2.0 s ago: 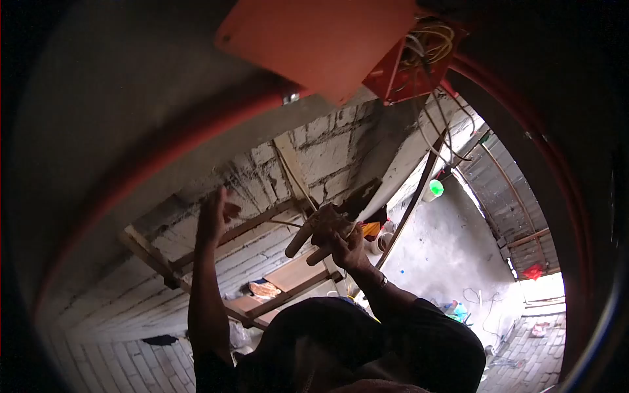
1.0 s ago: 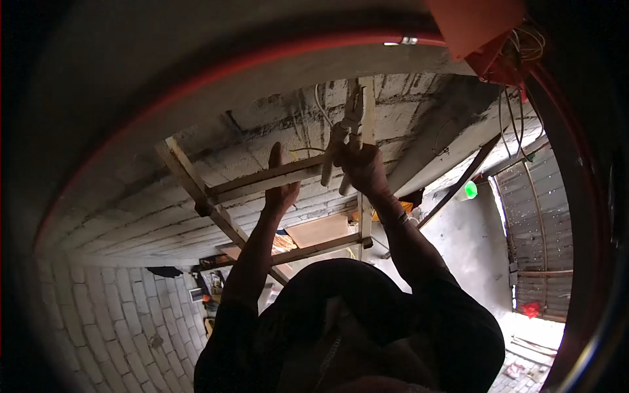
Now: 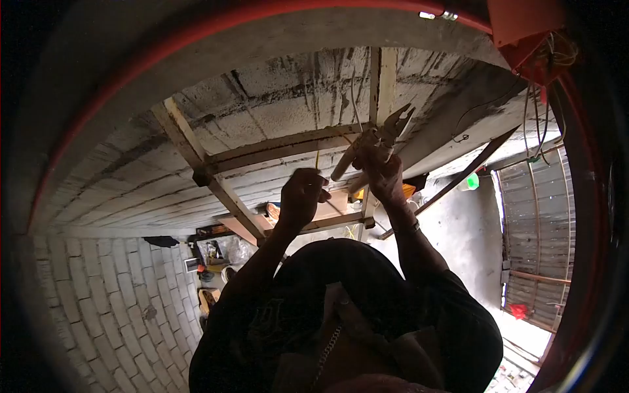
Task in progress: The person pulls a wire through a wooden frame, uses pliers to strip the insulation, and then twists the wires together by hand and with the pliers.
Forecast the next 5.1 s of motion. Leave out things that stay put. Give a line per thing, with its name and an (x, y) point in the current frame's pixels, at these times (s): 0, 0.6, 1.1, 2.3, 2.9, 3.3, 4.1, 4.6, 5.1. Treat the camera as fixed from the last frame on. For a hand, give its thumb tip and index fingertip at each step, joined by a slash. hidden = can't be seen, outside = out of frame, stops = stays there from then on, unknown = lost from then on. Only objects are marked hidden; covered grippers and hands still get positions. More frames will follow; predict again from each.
pliers with pale handles: (375, 140) (370, 149) (393, 171) (416, 194) (412, 194) (413, 195) (394, 213) (399, 212) (400, 211)
white insulated wire: (354, 100) (366, 121) (375, 138) (391, 148) (382, 140) (382, 144) (364, 171) (369, 169) (362, 171)
yellow insulated wire: (317, 160) (343, 132) hidden (379, 163) stops
left hand: (320, 180)/(319, 171) (321, 114)/(312, 118) (352, 133)/(340, 133) (374, 147)/(367, 123) (364, 125)/(354, 114) (361, 157)/(352, 130) (355, 154)/(354, 115) (352, 143)/(365, 127) (345, 143)/(349, 125)
right hand: (364, 151)/(359, 157) (357, 164)/(356, 167) (384, 181)/(381, 181) (404, 202)/(403, 199) (401, 204)/(400, 204) (402, 205)/(399, 201) (383, 217)/(386, 211) (384, 223)/(383, 216) (385, 220)/(380, 218)

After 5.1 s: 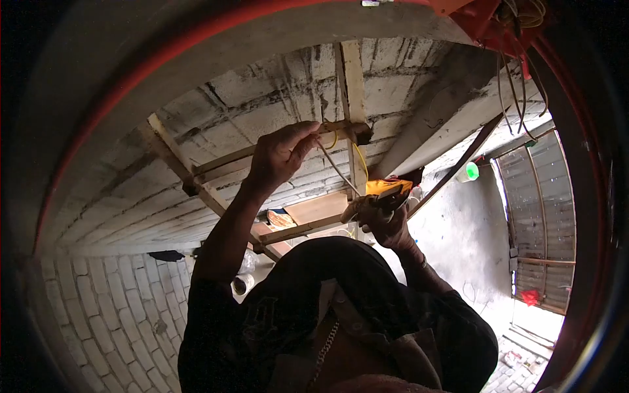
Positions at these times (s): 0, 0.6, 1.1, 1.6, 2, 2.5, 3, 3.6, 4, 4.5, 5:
pliers with pale handles: (378, 203) (366, 209) (377, 205) (356, 207) (329, 203) (330, 207) (333, 205) (382, 224) (426, 191) (466, 138) (463, 125)
white insulated wire: (334, 167) (324, 175) (339, 164) (323, 170) (303, 183) (300, 186) (299, 176) (339, 188) (415, 117) (409, 143) (394, 143)
left hand: (315, 141)/(317, 124) (310, 147)/(318, 129) (309, 151)/(311, 137) (301, 144)/(304, 134) (294, 147)/(307, 142) (289, 159)/(304, 145) (289, 159)/(305, 151) (333, 149)/(343, 158) (408, 120)/(407, 131) (446, 105)/(438, 125) (436, 105)/(430, 121)
right hand: (364, 214)/(358, 212) (355, 221)/(356, 222) (368, 218)/(361, 216) (345, 219)/(344, 223) (323, 219)/(318, 212) (326, 221)/(321, 213) (328, 220)/(325, 216) (379, 237)/(382, 220) (419, 208)/(408, 207) (456, 138)/(442, 127) (443, 130)/(430, 126)

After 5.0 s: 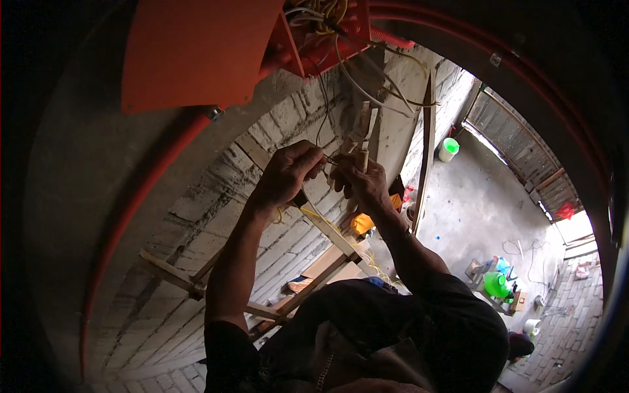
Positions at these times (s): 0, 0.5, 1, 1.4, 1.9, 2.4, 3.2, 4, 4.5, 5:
pliers with pale handles: (362, 143) (360, 147) (375, 154) (374, 155) (405, 125) (402, 166) (310, 78) (382, 224) (340, 245) (337, 244)
white insulated wire: (307, 198) (308, 203) (305, 209) (307, 199) (314, 206) (312, 204) (334, 213) (335, 198) (335, 180) (335, 180)
thin black hooked wire: (319, 138) (319, 150) (328, 157) (329, 161) (341, 159) (332, 162) hidden (332, 117) (335, 122) (335, 122)
left hand: (318, 150)/(324, 164) (315, 160)/(314, 167) (316, 160)/(322, 150) (323, 154)/(334, 156) (332, 157)/(339, 159) (316, 154)/(324, 157) (340, 156)/(349, 161) (330, 152)/(341, 154) (293, 167)/(304, 154) (267, 382)/(408, 315)
right hand: (343, 161)/(336, 162) (343, 167)/(339, 176) (357, 172)/(353, 182) (356, 177)/(355, 188) (398, 142)/(380, 151) (382, 184)/(372, 173) (315, 111)/(317, 92) (381, 248)/(378, 248) (341, 251)/(347, 263) (338, 257)/(332, 255)

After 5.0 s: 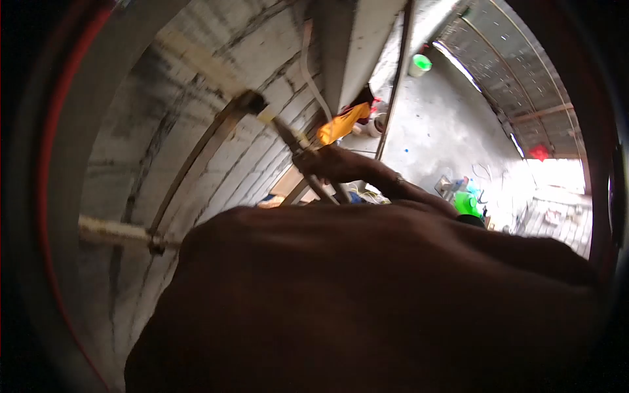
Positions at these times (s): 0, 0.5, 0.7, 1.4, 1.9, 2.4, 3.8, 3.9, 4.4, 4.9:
pliers with pale handles: (307, 157) (307, 160) (293, 143) (251, 117) (250, 112) (247, 108) (247, 104) (243, 111) (275, 189) (301, 159)
yellow insulated wire: (276, 124) (276, 124) (276, 124) (231, 129) (224, 133) (223, 140) (216, 169) (216, 172) (234, 185) (229, 186)
left hand: outside/(514, 338) (118, 329)/(140, 165) (217, 149)/(188, 131) (244, 129)/(214, 127) (212, 124)/(207, 117) (210, 134)/(206, 121) (355, 389)/(375, 360) (357, 389)/(374, 355) (192, 152)/(209, 141) (169, 179)/(181, 155)
right hand: (310, 174)/(301, 171) (307, 173)/(299, 167) (292, 155)/(287, 150) (256, 134)/(257, 124) (248, 120)/(253, 126) (239, 110)/(241, 118) (236, 104)/(247, 122) (235, 99)/(249, 122) (280, 207)/(272, 196) (297, 161)/(294, 168)

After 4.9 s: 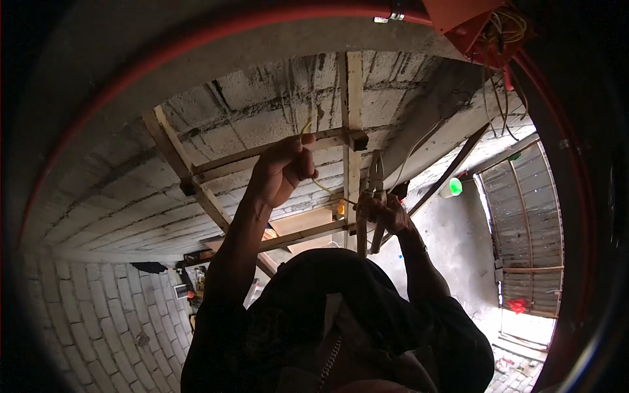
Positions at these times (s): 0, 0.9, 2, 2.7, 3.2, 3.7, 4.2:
pliers with pale handles: (372, 201) (342, 210) (343, 211) (340, 215) (344, 208) (344, 204) (349, 206)
yellow insulated wire: (319, 185) (287, 218) (292, 229) (295, 233) (296, 236) (290, 244) (297, 234)
left hand: (294, 144)/(311, 136) (270, 184)/(284, 182) (300, 199)/(306, 198) (299, 201)/(312, 200) (298, 207)/(311, 212) (302, 212)/(310, 211) (305, 204)/(310, 206)
right hand: (372, 200)/(361, 205) (345, 226)/(334, 224) (357, 239)/(350, 217) (351, 243)/(344, 222) (354, 227)/(352, 217) (357, 223)/(355, 214) (357, 231)/(355, 218)

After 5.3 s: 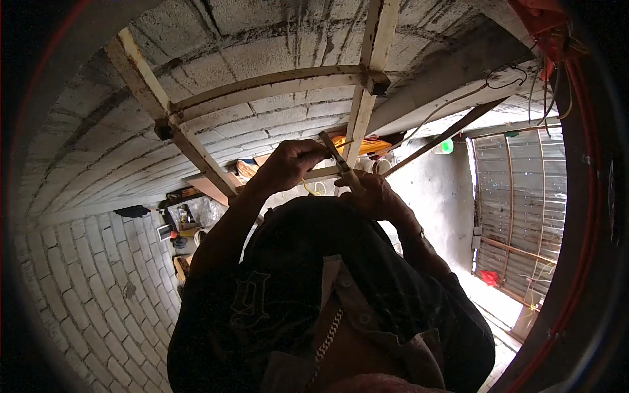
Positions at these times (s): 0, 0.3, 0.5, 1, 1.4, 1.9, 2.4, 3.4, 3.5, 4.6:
pliers with pale handles: (343, 165) (345, 166) (344, 164) (378, 201) (343, 160) (364, 186) (340, 152) (338, 154) (340, 153) (315, 150)
yellow insulated wire: (305, 185) (305, 185) (312, 186) (347, 192) (346, 176) (344, 157) (342, 135) (317, 177) (317, 179) (299, 179)
left hand: (322, 156)/(328, 155) (325, 156)/(332, 156) (327, 157)/(330, 158) (337, 176)/(331, 176) (321, 154)/(327, 167) (329, 165)/(325, 167) (324, 149)/(322, 157) (319, 152)/(320, 160) (319, 150)/(323, 160) (316, 161)/(289, 149)
right hand: (346, 197)/(342, 180) (345, 197)/(343, 178) (348, 195)/(349, 185) (370, 192)/(368, 208) (350, 178)/(345, 158) (362, 188)/(360, 201) (348, 175)/(345, 158) (345, 187)/(351, 179) (341, 175)/(344, 168) (314, 177)/(315, 169)

